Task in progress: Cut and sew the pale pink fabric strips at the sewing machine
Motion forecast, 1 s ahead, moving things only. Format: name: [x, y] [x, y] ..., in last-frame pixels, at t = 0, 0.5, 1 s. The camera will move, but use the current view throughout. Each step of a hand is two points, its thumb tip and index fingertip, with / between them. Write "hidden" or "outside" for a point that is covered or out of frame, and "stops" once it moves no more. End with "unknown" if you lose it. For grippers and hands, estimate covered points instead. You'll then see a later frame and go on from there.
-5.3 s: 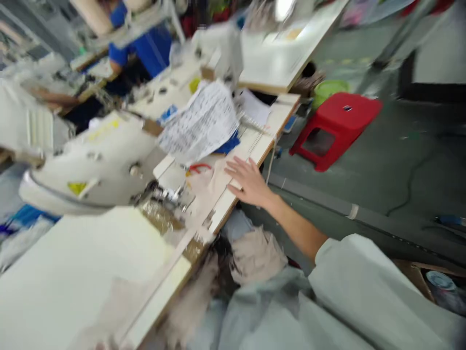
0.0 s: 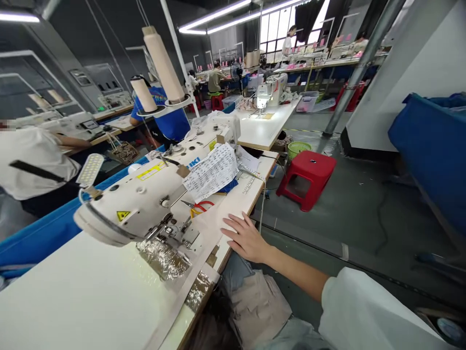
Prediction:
pale pink fabric strip: [191, 272] [194, 265] [183, 286]
right hand: [227, 241]/[220, 231] [234, 218]/[230, 210] [235, 235]/[231, 222]

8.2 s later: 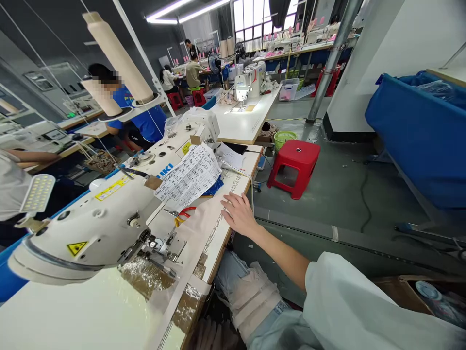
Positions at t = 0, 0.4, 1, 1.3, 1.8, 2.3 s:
pale pink fabric strip: [182, 277] [168, 310] hidden hidden hidden hidden
stack of pale pink fabric strips: [249, 303] [249, 303] [249, 303] [251, 306] [264, 302] outside
right hand: [223, 211]/[220, 204] [218, 243]/[212, 226] [247, 310]/[233, 283] [272, 313]/[258, 293] outside outside

